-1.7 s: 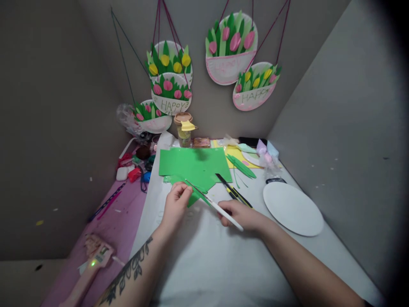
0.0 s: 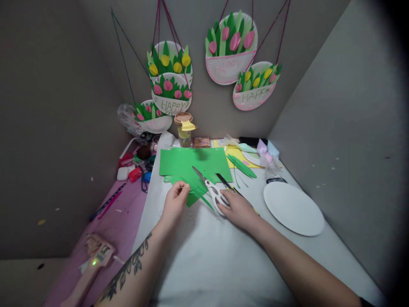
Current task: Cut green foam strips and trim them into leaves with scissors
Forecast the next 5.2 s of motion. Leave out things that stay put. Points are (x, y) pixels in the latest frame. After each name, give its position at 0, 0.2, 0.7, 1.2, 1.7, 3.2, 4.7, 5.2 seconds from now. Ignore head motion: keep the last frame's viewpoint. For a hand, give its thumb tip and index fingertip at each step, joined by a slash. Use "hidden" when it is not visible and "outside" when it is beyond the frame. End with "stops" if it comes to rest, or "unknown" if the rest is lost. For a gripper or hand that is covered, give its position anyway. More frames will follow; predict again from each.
green foam leaf strip: (201, 197) (201, 198) (215, 221) (211, 216) (208, 219) (199, 213) (199, 195) (225, 220)
left hand: (190, 184)/(187, 190) (192, 185)/(188, 191) (206, 198)/(203, 199) (207, 198)/(208, 194) (209, 200)/(208, 193) (202, 194)/(198, 194) (187, 182)/(186, 191) (214, 202)/(207, 207)
right hand: (218, 204)/(219, 199) (219, 202)/(217, 194) (214, 209)/(207, 216) (209, 217)/(217, 223) (207, 215)/(215, 219) (207, 206)/(211, 214) (222, 201)/(216, 202) (213, 210)/(215, 214)

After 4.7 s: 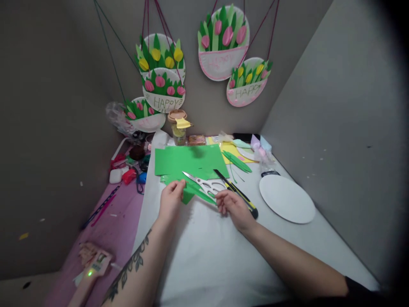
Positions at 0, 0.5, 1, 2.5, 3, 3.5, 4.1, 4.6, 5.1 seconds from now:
white-handled scissors: (204, 184) (204, 184) (204, 184) (204, 184) (204, 184) (202, 185) (212, 178) stops
green foam leaf strip: (201, 194) (224, 217) (206, 195) (232, 160) (236, 161) stops
left hand: (186, 181)/(184, 190) (214, 199)/(207, 205) (192, 184)/(184, 192) (190, 185)/(190, 187) (182, 188)/(184, 186) (182, 190)/(183, 192) (190, 193)/(191, 197) (190, 190)/(192, 187) (194, 196)/(195, 193)
right hand: (222, 198)/(216, 200) (214, 208)/(216, 211) (218, 202)/(219, 204) (240, 163)/(240, 162) (234, 171)/(233, 172) (212, 192)/(210, 186) (219, 184)/(218, 182) (204, 186)/(203, 183) (221, 188)/(219, 175)

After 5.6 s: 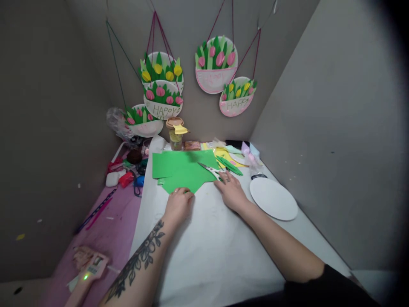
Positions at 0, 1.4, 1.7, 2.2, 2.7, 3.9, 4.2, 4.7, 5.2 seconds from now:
notched green foam sheet: (185, 177) (193, 182) stops
left hand: (190, 198)/(194, 197) (191, 199)/(190, 202) (184, 199)/(183, 202) (189, 198)/(189, 201) (190, 197)/(189, 200) (186, 196)/(185, 197) (180, 198)/(177, 197) (188, 201)/(199, 198) (189, 203)/(199, 198)
right hand: (221, 189)/(213, 182) (209, 196)/(208, 198) (210, 195)/(209, 197) (209, 194)/(209, 195) (206, 193)/(207, 196) (208, 191)/(210, 189) (215, 190)/(216, 188) (215, 189)/(214, 188) (203, 208)/(200, 195)

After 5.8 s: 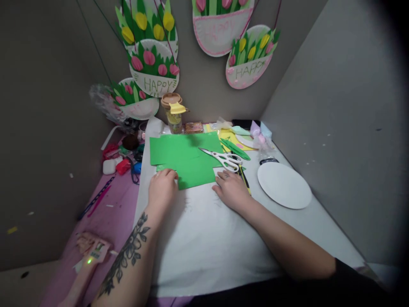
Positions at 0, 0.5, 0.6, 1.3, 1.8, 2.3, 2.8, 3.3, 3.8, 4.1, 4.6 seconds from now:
left hand: (174, 180)/(179, 180) (213, 206)/(206, 185) (205, 206)/(200, 186) (188, 204)/(187, 189) (197, 205)/(195, 190) (207, 210)/(197, 187) (190, 209)/(184, 190) (184, 204)/(184, 193) (191, 187)/(193, 187) (192, 189)/(196, 187) (196, 186)/(195, 187)
right hand: (214, 187)/(215, 180) (215, 186)/(214, 179) (215, 186)/(214, 179) (192, 204)/(186, 188) (218, 193)/(213, 181) (220, 192)/(212, 182) (196, 201)/(186, 188) (216, 192)/(209, 180) (212, 184)/(211, 186) (213, 183)/(212, 185) (212, 181)/(211, 182)

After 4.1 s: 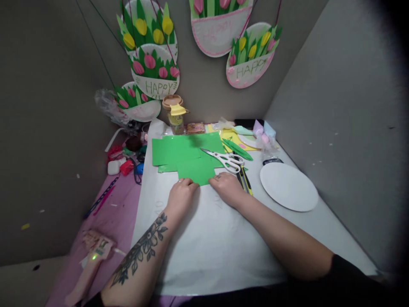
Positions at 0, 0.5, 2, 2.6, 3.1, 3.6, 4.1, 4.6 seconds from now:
left hand: (193, 189)/(198, 187) (197, 186)/(197, 187) (183, 185)/(179, 187) (189, 188)/(197, 185) (195, 191)/(199, 188) (182, 195)/(187, 190) (174, 199)/(182, 191) (218, 207)/(211, 187)
right hand: (214, 184)/(214, 186) (213, 181)/(212, 183) (217, 179)/(217, 181) (219, 182)/(210, 180) (213, 187)/(205, 187) (213, 191)/(210, 185) (188, 195)/(186, 187) (218, 192)/(213, 183)

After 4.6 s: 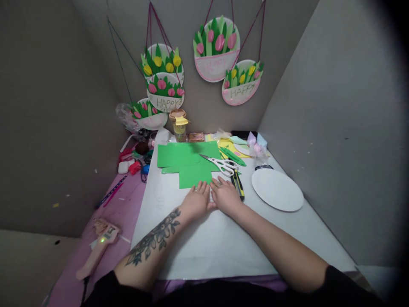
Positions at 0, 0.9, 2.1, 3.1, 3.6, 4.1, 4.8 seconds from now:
black and yellow utility knife: (236, 181) (236, 181) (236, 181) (237, 177) (262, 178) (219, 170) (225, 184)
notched green foam sheet: (194, 173) (194, 173) (194, 173) (189, 171) stops
left hand: (213, 203)/(208, 186) (213, 199)/(203, 186) (182, 197)/(182, 193) (187, 184)/(187, 186) (183, 183)/(184, 185) (187, 184)/(191, 185) (192, 184)/(198, 181)
right hand: (213, 191)/(210, 184) (214, 193)/(210, 184) (209, 192)/(205, 185) (240, 187)/(240, 177) (263, 185)/(261, 177) (228, 179)/(221, 169) (228, 185)/(219, 178)

